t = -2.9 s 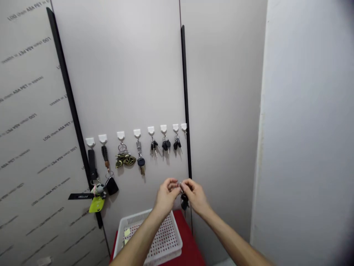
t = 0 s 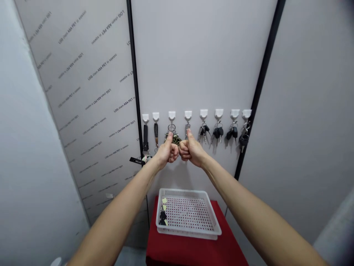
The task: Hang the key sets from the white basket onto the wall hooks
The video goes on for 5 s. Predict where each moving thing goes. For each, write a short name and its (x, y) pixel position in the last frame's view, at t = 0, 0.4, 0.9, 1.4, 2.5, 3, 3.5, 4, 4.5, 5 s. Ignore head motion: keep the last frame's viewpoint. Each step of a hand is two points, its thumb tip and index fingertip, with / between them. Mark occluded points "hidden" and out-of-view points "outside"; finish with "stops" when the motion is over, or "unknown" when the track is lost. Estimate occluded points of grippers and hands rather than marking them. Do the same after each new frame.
lanyard key set with neon tag: (144, 154) (141, 164) (140, 140) (177, 209) (206, 201) stops
black fob on leather strap: (157, 137) (157, 139) (154, 122) (188, 210) (202, 216) stops
brass key bunch with ornament: (174, 137) (172, 135) (169, 123) (189, 193) (209, 207) stops
key set with silver clip: (188, 129) (188, 129) (188, 129) (188, 129) (195, 136) (193, 181) (186, 195) (180, 208) hidden hidden
bunch of black-headed keys: (204, 132) (204, 132) (204, 132) (204, 132) (210, 120) (205, 116) (210, 101) (196, 187) hidden hidden
bunch of black-headed keys: (218, 133) (218, 133) (218, 133) (218, 133) (218, 133) (218, 133) (218, 133) (218, 133) (219, 132) (227, 112)
bunch of black-headed keys: (232, 133) (232, 133) (232, 133) (232, 133) (232, 133) (232, 133) (232, 133) (232, 133) (233, 131) (246, 130)
left hand: (170, 133)/(174, 151) (159, 145)/(143, 134) (147, 111)/(145, 108) (182, 190)/(187, 182) (197, 133)/(197, 127) (193, 180)/(196, 176) unknown
right hand: (188, 130)/(187, 148) (171, 136)/(175, 129) (172, 111)/(170, 116) (189, 186)/(187, 192) (224, 111)/(216, 110) (223, 100)/(215, 99) (225, 91)/(216, 91) (203, 169)/(195, 170) (244, 126)/(241, 123) (258, 120)/(253, 123)

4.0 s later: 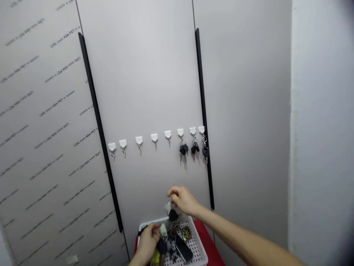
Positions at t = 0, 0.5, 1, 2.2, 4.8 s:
bunch of black-headed keys: (184, 149) (184, 149) (184, 132) hidden hidden
bunch of black-headed keys: (195, 148) (195, 145) (204, 143) hidden hidden
left hand: (159, 233)/(161, 228) (187, 154)/(182, 151) (177, 126)/(179, 126) (165, 230)/(165, 228) unknown
right hand: (174, 191)/(167, 193) (200, 142)/(198, 139) (207, 136)/(205, 138) (174, 208)/(178, 218) (178, 229)/(171, 224)

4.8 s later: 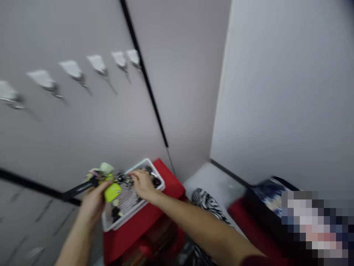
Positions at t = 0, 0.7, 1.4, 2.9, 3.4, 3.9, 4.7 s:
lanyard key set with neon tag: hidden (96, 190) (76, 214) outside stops
key set with silver clip: hidden hidden hidden hidden hidden (120, 187) (92, 192)
right hand: (134, 177)/(127, 177) (105, 183)/(105, 176) (70, 193)/(72, 197) (59, 163)/(63, 164) (134, 178)/(133, 180) (109, 184)/(110, 185) (75, 189)/(71, 189)

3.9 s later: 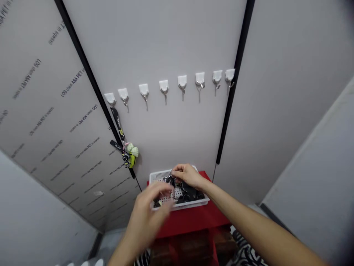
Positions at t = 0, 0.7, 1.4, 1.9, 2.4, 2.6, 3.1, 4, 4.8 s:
black fob on leather strap: (191, 191) (191, 191) (191, 191) (191, 191) hidden hidden hidden (146, 155) (149, 137)
key set with silver clip: (171, 180) (156, 174) (127, 126) (132, 127) stops
left hand: (166, 194)/(166, 185) (155, 161)/(154, 158) (122, 112)/(118, 104) (124, 122)/(123, 113) (174, 193)/(176, 187) (176, 197)/(177, 192) (169, 173)/(173, 175) (149, 142)/(151, 138) (146, 119)/(147, 117)
right hand: (171, 174)/(171, 175) (159, 166)/(153, 165) (122, 108)/(122, 111) (131, 114)/(131, 116) (189, 188)/(186, 186) (185, 194)/(183, 185) (177, 186)/(171, 182) (145, 134)/(144, 134) (147, 106)/(148, 107)

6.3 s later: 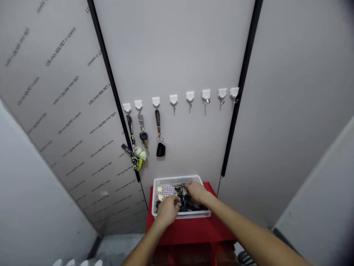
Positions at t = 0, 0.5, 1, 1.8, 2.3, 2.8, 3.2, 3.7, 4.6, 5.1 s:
brass key bunch with ornament: (184, 191) (179, 181) (174, 170) (171, 161) (175, 152) (179, 119) (176, 126) stops
bunch of black-headed keys: hidden hidden hidden hidden hidden hidden hidden (184, 200) (181, 176) (182, 171)
left hand: (177, 206)/(179, 203) (181, 190)/(178, 178) (171, 167)/(171, 167) (168, 148)/(170, 145) (171, 142)/(172, 137) (174, 117)/(176, 113) (174, 156)/(177, 152) (181, 205)/(184, 200) (181, 182)/(180, 179) (183, 162)/(183, 164)
right hand: (195, 198)/(187, 190) (180, 174)/(180, 180) (185, 155)/(182, 155) (172, 149)/(174, 155) (175, 137)/(174, 141) (177, 105)/(176, 108) (186, 135)/(183, 131) (186, 205)/(185, 203) (180, 174)/(181, 177) (186, 166)/(182, 166)

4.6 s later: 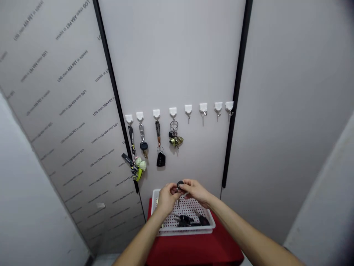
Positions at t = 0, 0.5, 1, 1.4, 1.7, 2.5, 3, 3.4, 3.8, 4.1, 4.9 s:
bunch of black-headed keys: (180, 188) (181, 182) (193, 146) (191, 122) (191, 128) stops
bunch of black-headed keys: hidden hidden hidden hidden hidden (186, 221) (187, 176) (206, 138) (205, 120) (204, 127) (204, 127)
left hand: (180, 194)/(180, 190) (182, 173)/(182, 175) (189, 137)/(189, 138) (186, 123)/(189, 118) (184, 158)/(187, 151) (181, 222)/(183, 219) (183, 175)/(185, 172) (204, 149)/(207, 139) (205, 130)/(206, 122) (204, 154)/(205, 146) (184, 228)/(186, 227)
right hand: (179, 185)/(180, 189) (185, 177)/(181, 177) (192, 139)/(190, 141) (192, 116)/(191, 120) (199, 131)/(198, 128) (189, 216)/(186, 218) (190, 168)/(191, 170) (210, 130)/(211, 132) (209, 112)/(210, 114) (211, 125)/(209, 123) (191, 226)/(186, 224)

